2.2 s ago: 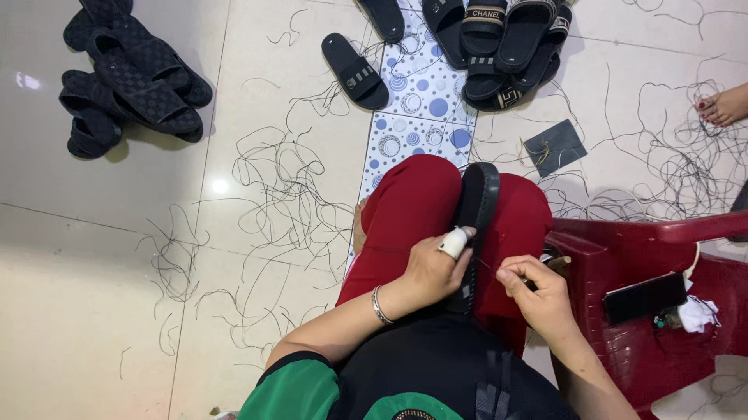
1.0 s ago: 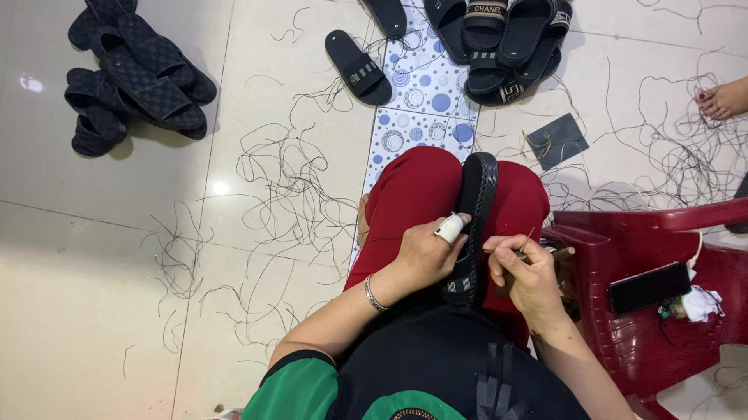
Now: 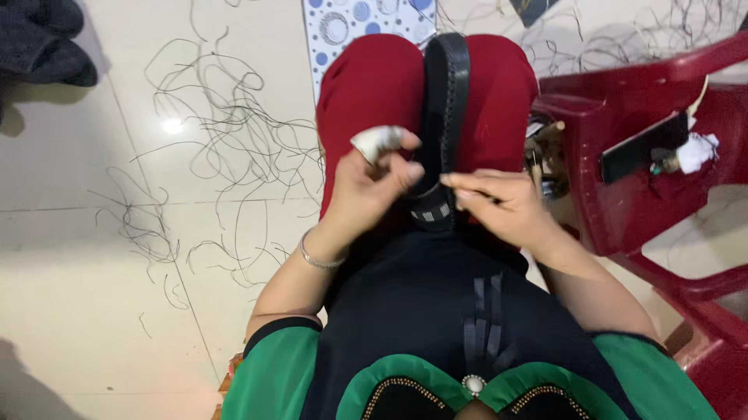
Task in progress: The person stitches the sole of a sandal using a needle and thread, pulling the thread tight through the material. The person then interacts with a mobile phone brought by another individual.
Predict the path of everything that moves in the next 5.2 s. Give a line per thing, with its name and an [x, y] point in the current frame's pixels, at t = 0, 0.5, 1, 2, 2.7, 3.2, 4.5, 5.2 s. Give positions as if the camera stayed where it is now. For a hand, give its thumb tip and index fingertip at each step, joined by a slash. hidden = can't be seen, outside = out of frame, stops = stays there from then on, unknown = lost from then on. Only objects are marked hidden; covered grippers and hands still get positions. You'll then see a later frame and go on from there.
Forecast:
wooden-handled stitching awl: [491, 197] [653, 143] [518, 161] [496, 170] [479, 163] [550, 169] outside [541, 151]
dark stitching thread: [430, 174] [411, 166] [357, 153] [377, 162] [439, 162] [489, 163] hidden hidden
left hand: [422, 169]/[416, 142] [390, 199]/[397, 208] [288, 74]/[326, 83] [450, 225]/[424, 224] [430, 186]/[434, 182] [371, 138]/[372, 105] [383, 207]/[358, 216] [288, 68]/[320, 70]
right hand: [457, 193]/[445, 183] [628, 127]/[641, 103] [506, 144]/[496, 171] [508, 174]/[468, 160] [465, 172]/[463, 141] [546, 173]/[520, 142] [742, 70]/outside [513, 138]/[497, 167]

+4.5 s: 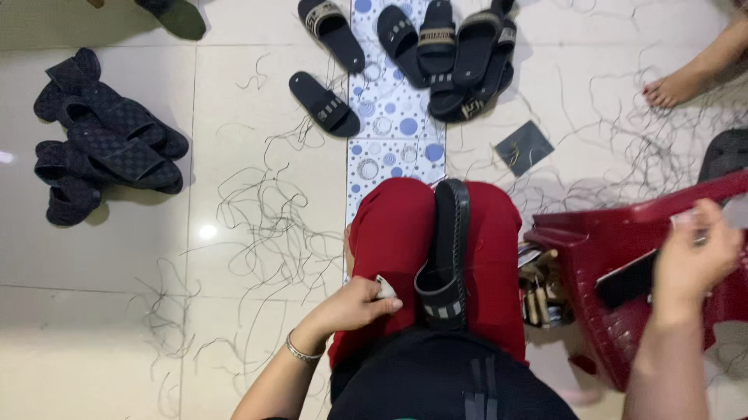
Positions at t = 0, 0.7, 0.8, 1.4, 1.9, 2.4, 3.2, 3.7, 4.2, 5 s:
black slide sandal with striped strap: [448, 255] [448, 255] [448, 255] [448, 255] [451, 240] [453, 239] [453, 241] [445, 241] stops
wooden-handled stitching awl: [698, 233] [526, 264] [530, 266] [512, 276] [489, 273] [478, 265] [503, 270] [478, 272] [489, 259] [489, 259]
left hand: [401, 298]/[380, 304] [342, 191]/[362, 194] [415, 231]/[420, 221] [332, 231]/[329, 227] [458, 275]/[447, 274] [432, 281]/[424, 275] [439, 270]/[435, 258] [453, 284]/[448, 282] [383, 243]/[384, 235] [314, 232]/[295, 119]
right hand: [673, 217]/[684, 202] [504, 251]/[494, 274] [503, 252]/[492, 269] [502, 285]/[480, 264] [494, 276]/[468, 264] [483, 270]/[471, 254] [496, 277]/[477, 261] [484, 278]/[468, 268] [598, 225]/[602, 219] [602, 217]/[623, 204]

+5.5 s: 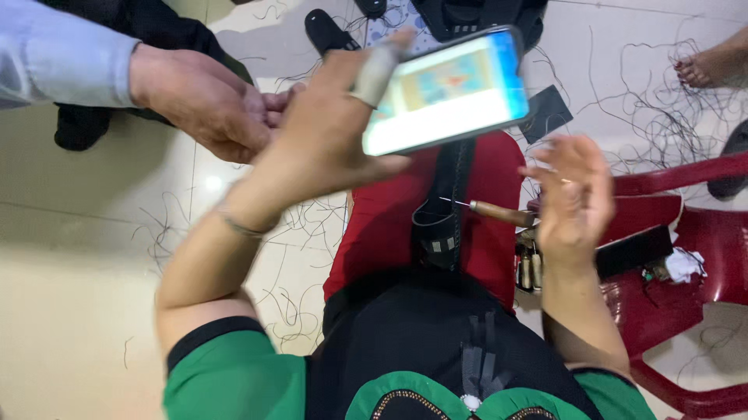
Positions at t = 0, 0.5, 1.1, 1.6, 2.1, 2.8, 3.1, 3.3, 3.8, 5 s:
smartphone with lit screen: [438, 93] [551, 89] [509, 60] [508, 57] [507, 55] [503, 61] stops
left hand: [408, 161]/[405, 34] [466, 109]/[478, 97] [449, 106]/[455, 86] [446, 106]/[453, 85] [449, 99]/[461, 77] [454, 114]/[461, 84] stops
right hand: [579, 178]/[579, 136] [653, 103]/[585, 57] [548, 86]/[556, 40] [575, 29]/outside [538, 38]/outside [499, 67]/outside [497, 69]/[566, 1] [498, 70]/[565, 3] [498, 69]/[564, 4] [495, 95]/[554, 35]

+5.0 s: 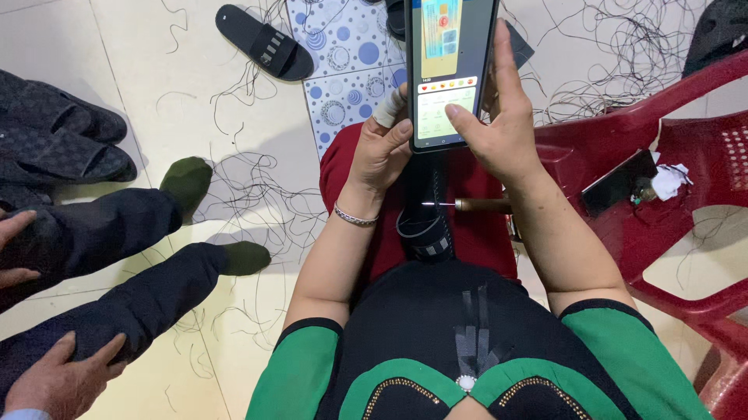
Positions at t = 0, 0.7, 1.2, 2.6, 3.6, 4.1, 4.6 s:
right hand: [450, 105]/[502, 27] [438, 93]/[489, 16] [443, 85]/[482, 15] [467, 73]/[489, 1] [474, 54]/[489, 22] [472, 65]/[488, 23] [479, 60]/[490, 22]

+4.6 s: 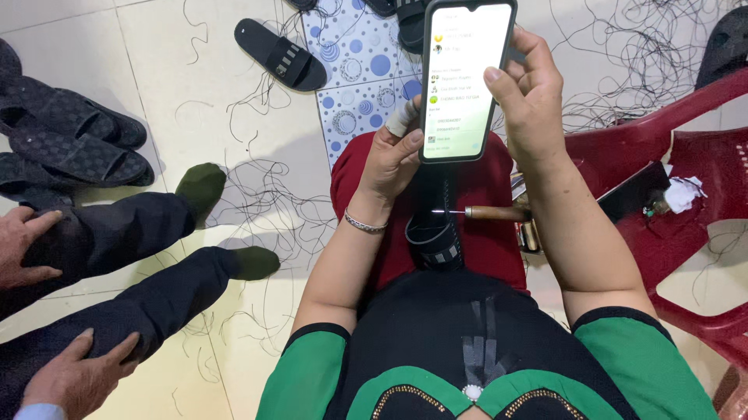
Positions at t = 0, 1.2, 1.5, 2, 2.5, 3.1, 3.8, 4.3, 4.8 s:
right hand: [488, 72]/[499, 36] [475, 109]/[497, 34] [478, 99]/[495, 34] [478, 91]/[497, 38] [484, 84]/[497, 47] [473, 117]/[500, 42] [480, 96]/[499, 45] [492, 92]/[496, 46] [473, 147]/[498, 62]

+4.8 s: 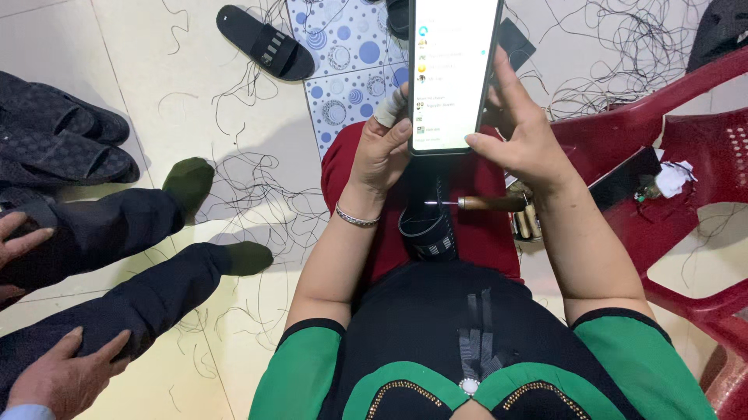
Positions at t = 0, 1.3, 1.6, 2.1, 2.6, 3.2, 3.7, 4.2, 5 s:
smartphone with lit screen: [452, 68] [436, 54] [409, 42] [412, 42] [413, 43] [410, 39] [413, 41] stops
left hand: [411, 126]/[410, 89] [402, 116]/[398, 82] [388, 109]/[381, 75] [391, 107]/[383, 73] [392, 107]/[385, 74] [390, 104]/[381, 71] [390, 107]/[382, 73] stops
right hand: [466, 135]/[491, 46] [447, 88]/[436, 61] [415, 80]/[409, 50] [398, 63]/[396, 34] [408, 81]/[408, 61] [406, 108]/[408, 93] [411, 94]/[405, 65] [429, 94]/[423, 70] [426, 113]/[419, 88]

